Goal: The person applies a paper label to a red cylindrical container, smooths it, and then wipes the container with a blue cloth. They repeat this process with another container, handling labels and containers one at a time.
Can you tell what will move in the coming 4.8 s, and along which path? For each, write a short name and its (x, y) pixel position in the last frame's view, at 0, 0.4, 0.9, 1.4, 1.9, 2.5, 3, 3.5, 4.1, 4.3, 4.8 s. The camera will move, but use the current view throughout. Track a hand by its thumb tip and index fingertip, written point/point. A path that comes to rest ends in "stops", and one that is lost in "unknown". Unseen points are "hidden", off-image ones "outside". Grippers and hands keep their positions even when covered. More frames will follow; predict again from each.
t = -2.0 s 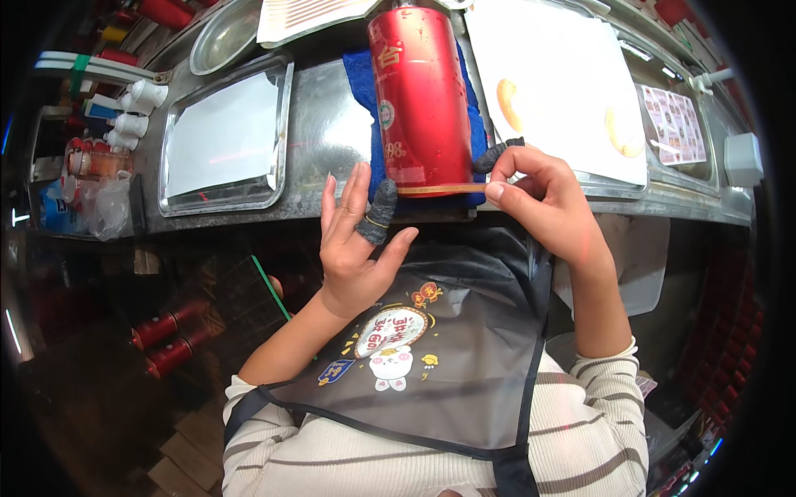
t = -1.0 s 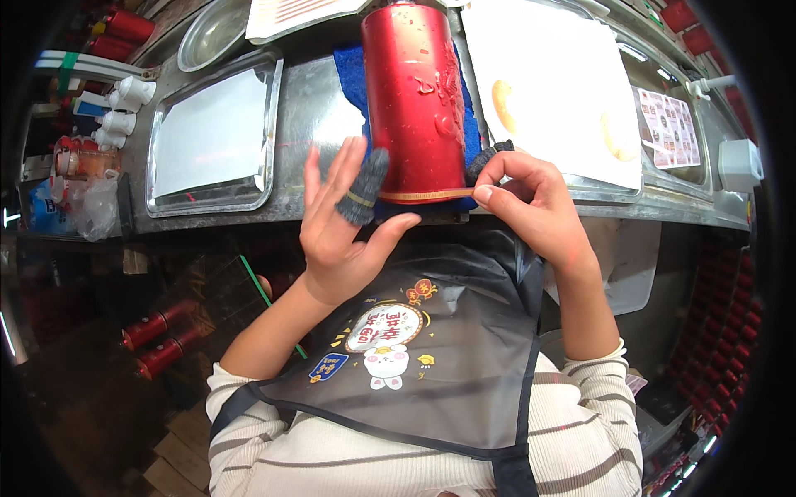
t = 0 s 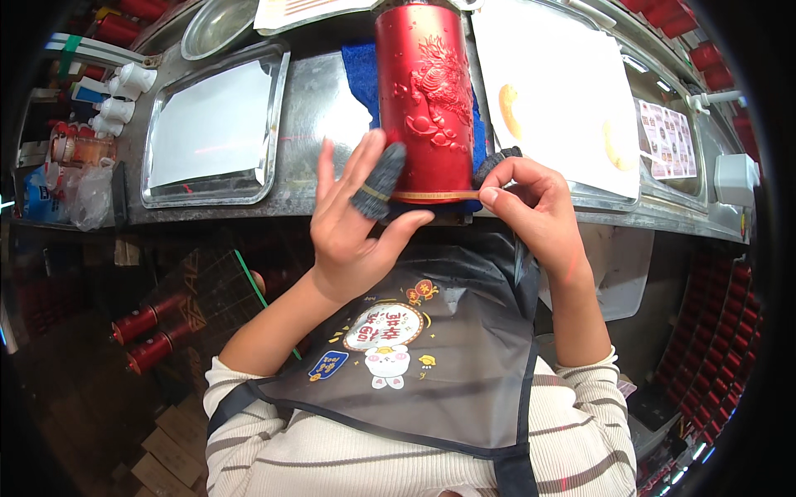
thin gold decal strip: (435, 196) (440, 197) (460, 195) (441, 197) (447, 196) (421, 197) (434, 194) (427, 198) (446, 199) (449, 197) (453, 196)
left hand: (417, 214)/(399, 164) (402, 229)/(397, 204) (441, 204)/(452, 161) (404, 224)/(399, 189) (438, 201)/(436, 150) (401, 232)/(394, 196) (435, 210)/(431, 197) (410, 218)/(389, 167) (399, 227)/(397, 197) (401, 225)/(402, 196) (405, 223)/(406, 196)
right hand: (483, 194)/(487, 198) (484, 191)/(488, 198) (483, 191)/(481, 192) (484, 195)/(488, 199) (478, 193)/(479, 195) (436, 194)/(480, 178) (472, 194)/(483, 177) (430, 211)/(470, 167) (423, 195)/(458, 161) (429, 196)/(457, 161) (443, 190)/(459, 160)

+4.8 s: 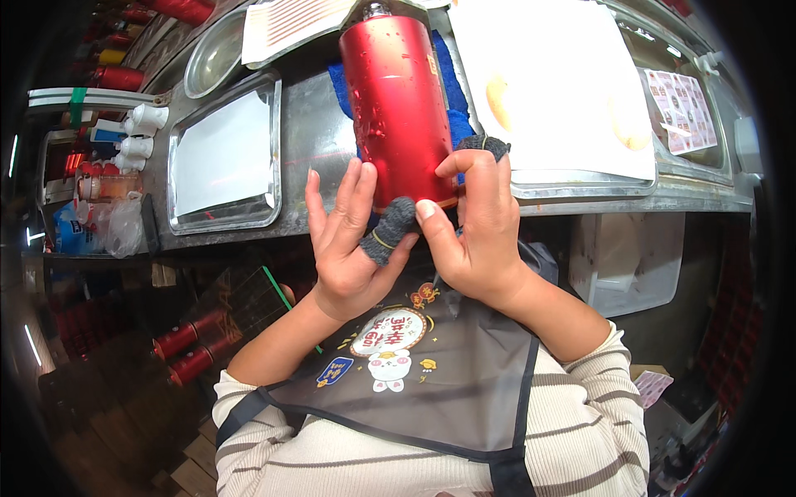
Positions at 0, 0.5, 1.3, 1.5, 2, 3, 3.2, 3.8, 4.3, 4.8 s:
red cylindrical bottle: (397, 109) (410, 104) (418, 110) (425, 112) (428, 108) (379, 163) (198, 330) (185, 398) (188, 398) hidden
thin gold decal strip: (444, 204) (435, 206) (419, 210) (421, 208) (441, 202) (395, 302) hidden hidden hidden hidden
blue scraper card: hidden (484, 267) hidden hidden hidden hidden hidden hidden hidden (606, 210)
left hand: (405, 234)/(399, 209) (419, 223)/(432, 202) (439, 220)/(360, 134) (426, 208)/(360, 139) (420, 237)/(400, 150) (206, 158)/(215, 144) (147, 352)/(147, 350) (166, 403)/(168, 410) (142, 374)/(142, 384) (179, 159)/(158, 146)
right hand: (431, 200)/(442, 168) (489, 198)/(488, 168) (479, 241)/(471, 224) (476, 240)/(471, 225) (441, 263)/(415, 250) (402, 275)/(366, 163) (297, 283)/(214, 251) (485, 84)/outside (441, 137)/(441, 68) (600, 141)/(609, 111)

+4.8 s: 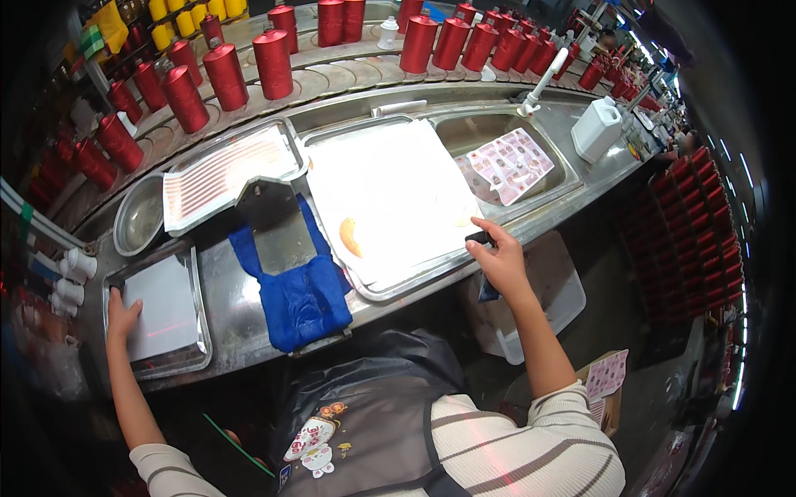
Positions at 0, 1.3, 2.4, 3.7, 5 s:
blue scraper card: (488, 288) hidden (548, 268) (532, 236) (552, 218)
pink label decal sheet: (509, 165) (509, 165) (517, 161) (406, 125) (174, 318)
left hand: (134, 303)/(115, 285) (101, 138)/(108, 116) (485, 178)/(468, 171) (374, 107)/(372, 100) (124, 328)/(120, 330)
right hand: (469, 245)/(472, 221) (320, 212)/(340, 129) (563, 239)/(575, 234) (543, 206)/(545, 201) (553, 190)/(557, 183)

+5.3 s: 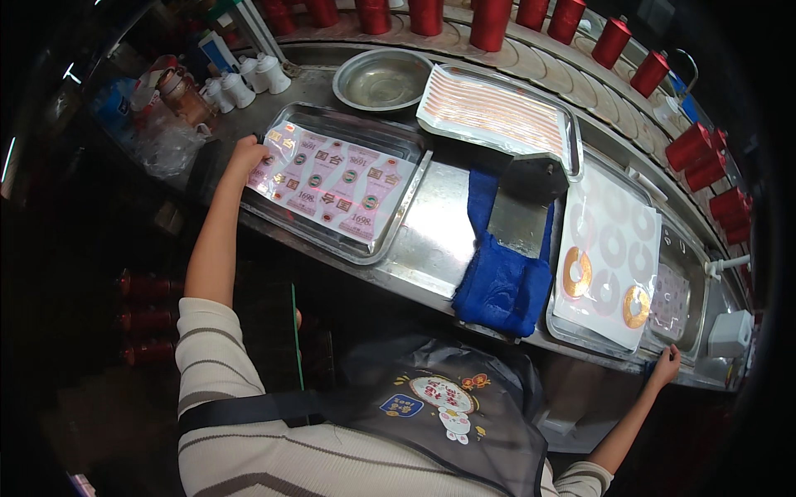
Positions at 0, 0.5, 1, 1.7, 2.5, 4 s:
blue scraper card: (650, 369) (653, 368) (647, 372) (662, 339) hidden hidden
left hand: (266, 151)/(264, 151) (303, 217)/(297, 194) (313, 214)/(310, 201) (270, 206)/(267, 195) (275, 209)/(271, 199) (275, 228)/(271, 218)
right hand: (668, 347)/(673, 344) (672, 345)/(676, 343) (666, 349)/(670, 345) (677, 322)/(683, 322) (647, 299)/(650, 281) (644, 314)/(647, 301)

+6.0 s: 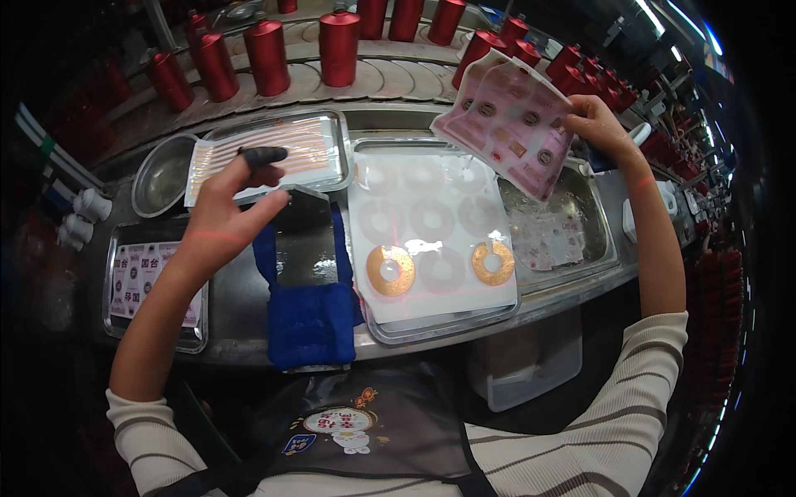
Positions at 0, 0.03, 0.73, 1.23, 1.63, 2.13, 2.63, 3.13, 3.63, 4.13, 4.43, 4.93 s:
blue scraper card: hidden hidden (199, 171) (202, 223) (537, 183) (550, 262) hidden hidden hidden (570, 215) (595, 187) (547, 122)
pink label decal sheet: (510, 122) (501, 116) (156, 252) (149, 288) (167, 282) (159, 281) stops
pink label decal sheet: (547, 239) (547, 239) (547, 239) (547, 239) (547, 239) (547, 239) (520, 230) (526, 242) (530, 241) (531, 184) (555, 174) (420, 134)
left hand: (271, 199)/(271, 161) (290, 192)/(287, 148) (129, 263)/(131, 243) (121, 287)/(121, 280) (120, 292)/(120, 282) (93, 296)/(87, 281) (88, 333)/(80, 329) (91, 333)/(85, 326) (100, 311)/(96, 303) (111, 284)/(108, 271) (140, 255)/(136, 236) (238, 218)/(228, 179)
right hand: (564, 123)/(551, 117) (559, 115)/(545, 110) (165, 199)/(176, 191) (157, 222)/(155, 201) (518, 136)/(510, 126) (549, 243)/(550, 232) (524, 224)/(521, 206) (532, 233)/(530, 223) (539, 229)/(539, 229) (562, 188)/(563, 185) (585, 156)/(585, 153) (486, 81)/(481, 87)

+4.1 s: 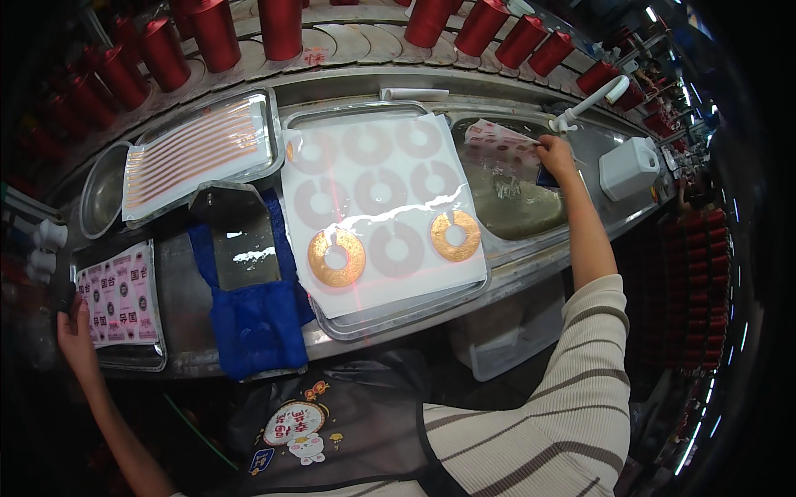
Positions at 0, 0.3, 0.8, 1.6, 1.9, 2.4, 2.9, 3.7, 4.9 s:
blue scraper card: (547, 178) (575, 148) (513, 72) (132, 244) (200, 245) (471, 243) (510, 307) (526, 302) (513, 307)
pink label decal sheet: (501, 145) (528, 134) (337, 101) (117, 290) (129, 284) (120, 298) stops
left hand: (78, 306)/(73, 293) (92, 275)/(87, 256) (161, 228)/(149, 185) (89, 308)/(88, 296) (95, 313)/(93, 302) (121, 303)/(113, 289) (122, 296)/(114, 271) (114, 297)/(109, 279) (115, 305)/(109, 289)
right hand: (538, 149)/(538, 145) (562, 114)/(562, 111) (429, 27)/(424, 35) (101, 241)/(99, 223) (145, 217)/(137, 202) (442, 180)/(432, 157) (508, 254)/(505, 238) (536, 261)/(537, 249) (528, 267)/(530, 255)

